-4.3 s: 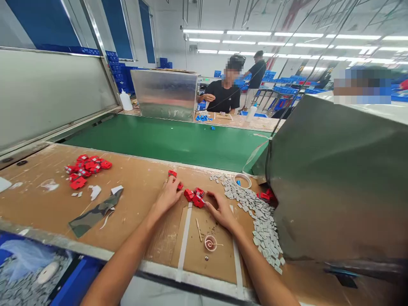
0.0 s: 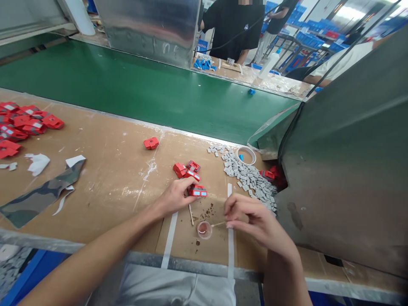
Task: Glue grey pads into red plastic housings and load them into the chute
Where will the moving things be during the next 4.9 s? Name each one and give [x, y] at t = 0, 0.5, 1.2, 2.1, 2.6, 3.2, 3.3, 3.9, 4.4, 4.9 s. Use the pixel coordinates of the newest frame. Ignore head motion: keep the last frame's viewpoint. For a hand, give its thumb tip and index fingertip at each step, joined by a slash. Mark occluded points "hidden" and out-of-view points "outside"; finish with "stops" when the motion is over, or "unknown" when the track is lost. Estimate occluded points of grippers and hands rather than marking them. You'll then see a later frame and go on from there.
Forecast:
red plastic housing: [198, 191] [197, 188] [197, 190] [197, 195] [197, 195] [196, 198] [196, 198] [196, 193] [197, 196] [199, 200]
thin wooden glue stick: [217, 224] [207, 226] stops
small grey pad: hidden hidden [221, 181] [206, 190] [206, 190] [205, 194] [206, 195] [203, 190] stops
left hand: [199, 196]/[198, 192] [200, 195]/[199, 188] [199, 194]/[203, 182] [202, 200]/[204, 189] [200, 199]/[203, 189] [195, 197]/[205, 193] [194, 197]/[205, 194] [197, 193]/[204, 187] [198, 197]/[206, 190] [197, 198]/[207, 192]
right hand: [225, 223]/[233, 229] [230, 175]/[230, 172] [223, 182]/[222, 187] [208, 189]/[205, 192] [208, 188]/[205, 192] [208, 193]/[211, 203] [209, 194]/[211, 205] [206, 191]/[202, 194] [204, 192]/[203, 194] [204, 197]/[204, 202]

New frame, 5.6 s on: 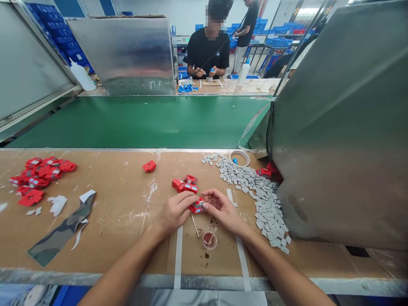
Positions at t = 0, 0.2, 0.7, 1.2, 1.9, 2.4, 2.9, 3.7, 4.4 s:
red plastic housing: [196, 206] [199, 202] [203, 200] [205, 203] [200, 201] [200, 205] [199, 204] [250, 236] [406, 251]
small grey pad: [199, 200] [199, 200] [203, 198] [204, 202] [200, 199] [200, 203] [199, 204] [251, 234] hidden
left hand: [192, 204]/[201, 201] [197, 207]/[199, 199] [200, 202]/[198, 203] [202, 205]/[199, 208] [201, 207]/[204, 194] [201, 210]/[204, 200] [200, 209]/[203, 200] [188, 194]/[190, 191] [195, 194]/[191, 181]
right hand: [202, 205]/[200, 199] [202, 206]/[198, 199] [202, 203]/[199, 194] [203, 208]/[199, 199] [207, 202]/[204, 203] [204, 206]/[208, 211] [205, 205]/[207, 211] [258, 240]/[257, 248] outside

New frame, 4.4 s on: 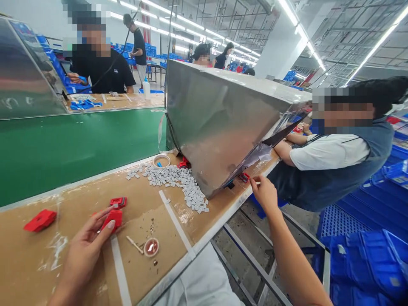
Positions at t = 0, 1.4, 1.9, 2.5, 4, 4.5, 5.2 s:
red plastic housing: [112, 220] [119, 222] [119, 221] [124, 226] [132, 227] stops
thin wooden glue stick: [151, 247] [154, 246] [156, 246] [156, 247] [136, 217] [137, 217] [157, 245]
left hand: [118, 220]/[114, 208] [120, 217]/[125, 218] [127, 228]/[123, 213] [132, 232]/[128, 217] [139, 229]/[137, 226] [137, 230]/[135, 227] [137, 231]/[134, 224]
right hand: [250, 181]/[251, 182] [153, 244]/[152, 242] [154, 246]/[155, 247] [154, 244]/[157, 250] [133, 214]/[137, 219] [133, 216]/[138, 219] [161, 219]/[157, 214]

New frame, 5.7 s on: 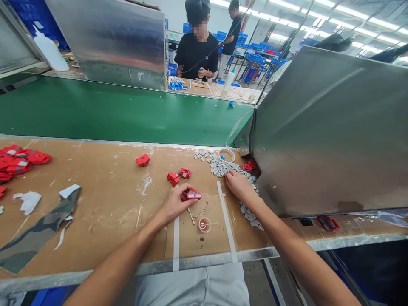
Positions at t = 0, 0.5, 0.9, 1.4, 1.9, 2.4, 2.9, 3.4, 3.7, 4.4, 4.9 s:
red plastic housing: [193, 195] [194, 195] [195, 194] [197, 195] [197, 197] [199, 197] [198, 198] [196, 188] [200, 186] [201, 187] [194, 188]
small grey pad: hidden [211, 174] [205, 186] [199, 192] [197, 196] [199, 195] [196, 192] [194, 188] [197, 187] [198, 187] [192, 189]
left hand: [198, 201]/[196, 195] [197, 201]/[195, 193] [198, 203]/[195, 191] [197, 203]/[197, 195] [196, 204]/[197, 198] [191, 201]/[196, 195] [188, 199]/[197, 199] [191, 195]/[192, 187] [193, 190]/[192, 189] [195, 190]/[192, 193] [193, 196]/[195, 187]
right hand: [228, 179]/[225, 181] [209, 175]/[209, 176] [204, 185]/[203, 186] [199, 192]/[199, 194] [202, 196]/[202, 201] [200, 196]/[202, 198] [195, 197]/[200, 201] [197, 193]/[194, 189] [197, 193]/[197, 188] [196, 194]/[199, 191] [198, 192]/[196, 191]

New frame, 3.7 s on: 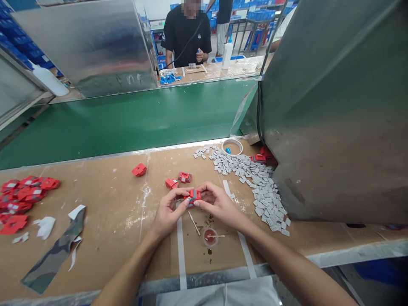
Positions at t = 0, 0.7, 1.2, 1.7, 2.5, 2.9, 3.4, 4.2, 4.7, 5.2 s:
red plastic housing: [194, 196] [194, 198] [187, 200] [187, 204] [191, 203] [203, 198] outside [400, 228] stops
red plastic housing: [171, 184] [171, 184] [171, 184] [171, 184] [171, 184] [172, 184] [172, 184] [162, 187] [185, 202] [192, 203]
small grey pad: [194, 195] [195, 196] [188, 199] [189, 203] [191, 202] [203, 194] hidden hidden hidden hidden
left hand: [189, 200]/[189, 197] [191, 201]/[188, 203] [191, 206]/[193, 194] [191, 207]/[197, 199] [193, 208]/[193, 200] [185, 200]/[183, 179] [173, 188]/[174, 182] [168, 188]/[164, 177] [188, 207]/[192, 193] [193, 210]/[196, 197]
right hand: [193, 203]/[195, 196] [192, 205]/[197, 200] [196, 201]/[193, 200] [196, 202]/[200, 209] [195, 203]/[200, 207] [208, 200]/[213, 204] outside [386, 268]/[384, 264] [221, 241]/[218, 226] [213, 239]/[211, 241]

